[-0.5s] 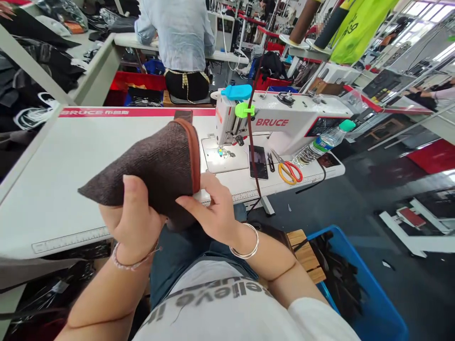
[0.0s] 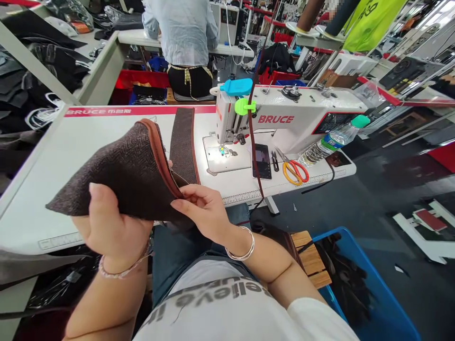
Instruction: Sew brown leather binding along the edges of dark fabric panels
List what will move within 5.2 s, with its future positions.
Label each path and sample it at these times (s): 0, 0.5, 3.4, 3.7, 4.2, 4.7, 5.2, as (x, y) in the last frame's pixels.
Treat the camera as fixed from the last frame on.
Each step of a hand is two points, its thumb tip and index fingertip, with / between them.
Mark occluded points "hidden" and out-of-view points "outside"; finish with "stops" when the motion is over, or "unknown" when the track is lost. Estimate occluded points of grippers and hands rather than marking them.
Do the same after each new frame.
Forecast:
dark fabric panel with brown leather binding: (135, 175) (141, 174) (307, 277) (302, 275) (296, 272) (285, 261) (278, 238)
left hand: (106, 188)/(90, 158) (120, 187)/(129, 162) (269, 216)/(268, 219) (275, 228)/(274, 231) (274, 228)/(271, 230) (274, 229)/(271, 226) (258, 230)/(261, 226)
right hand: (169, 206)/(173, 197) (165, 194)/(177, 188) outside/(328, 321) (338, 328)/(315, 298) (339, 323)/(314, 300) unknown

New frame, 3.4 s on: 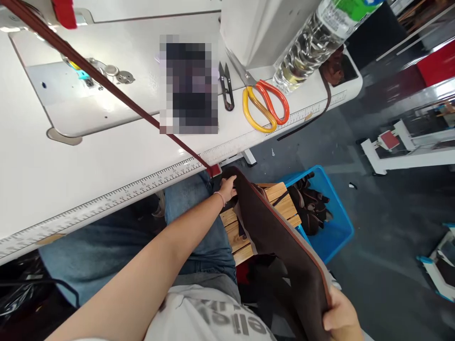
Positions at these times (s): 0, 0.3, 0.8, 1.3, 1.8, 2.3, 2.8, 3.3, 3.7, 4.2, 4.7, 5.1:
dark fabric panel with brown leather binding: (277, 242) (273, 237) (267, 236) (256, 226) (238, 217) stops
left hand: (239, 176)/(239, 178) (246, 189)/(245, 191) (244, 189)/(243, 190) (243, 192)/(241, 188) (196, 230)/(207, 216) (33, 106)/(47, 98) (60, 77)/(70, 94) (52, 75)/(56, 88) (39, 75)/(54, 86) (49, 82)/(36, 86) (43, 76)/(54, 88) (47, 78)/(52, 90)
right hand: (326, 322)/(295, 280) (305, 291)/(285, 256) (307, 289)/(283, 260) unknown

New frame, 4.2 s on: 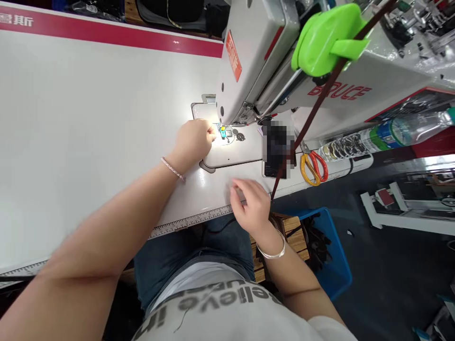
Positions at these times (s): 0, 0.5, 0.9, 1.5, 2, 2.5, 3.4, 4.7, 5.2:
black thread snips: (294, 153) (294, 153) (294, 153) (298, 151) (309, 197) (232, 161) (225, 152) (298, 142) (301, 145)
left hand: (210, 138)/(209, 142) (210, 136)/(211, 142) (211, 137)/(211, 143) (209, 135)/(210, 142) (206, 135)/(209, 142) (207, 134)/(210, 140) (206, 135)/(210, 139) (212, 229)/(213, 231) (213, 226)/(210, 218)
right hand: (235, 189)/(229, 181) (211, 153)/(218, 143) (247, 178)/(247, 167) (300, 161)/(297, 160) (296, 210)/(285, 191) (233, 148)/(225, 163) (226, 144)/(219, 151) (296, 145)/(296, 151) (319, 164)/(312, 159)

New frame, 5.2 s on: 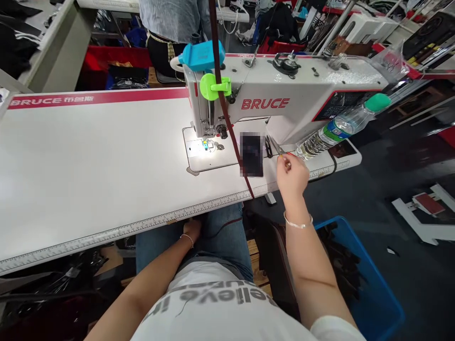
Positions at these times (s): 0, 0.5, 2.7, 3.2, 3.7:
right hand: (281, 158)/(281, 157) (293, 207)/(295, 202) unknown

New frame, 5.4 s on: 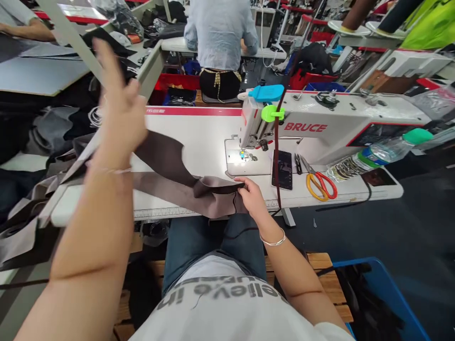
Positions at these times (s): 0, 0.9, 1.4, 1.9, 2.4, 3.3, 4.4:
left hand: (147, 106)/(108, 51) (185, 188)/(186, 187) (128, 206)/(127, 212) (184, 190)/(184, 188) (155, 204)/(155, 209) (141, 165)/(141, 166) unknown
right hand: (240, 189)/(232, 181) (243, 180)/(240, 178) (243, 179)/(241, 177) (242, 180)/(240, 179) (241, 181)/(239, 179) (240, 181)/(239, 180) (240, 184)/(236, 182)

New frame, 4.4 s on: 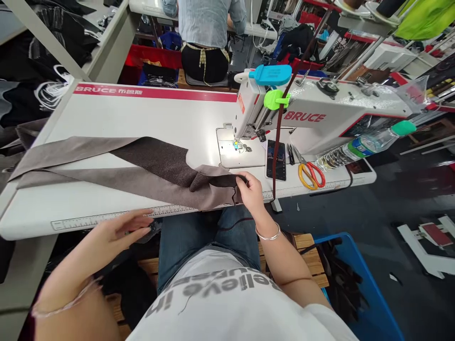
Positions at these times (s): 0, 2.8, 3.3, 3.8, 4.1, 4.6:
long grey and dark brown fabric panel: (156, 169) (182, 275) (169, 265) (177, 238) (193, 241) (194, 249)
right hand: (238, 177)/(233, 176) (244, 241)/(227, 246) (196, 270)/(187, 242) (213, 224)/(206, 223) (208, 229)/(201, 228) (212, 233)/(205, 231)

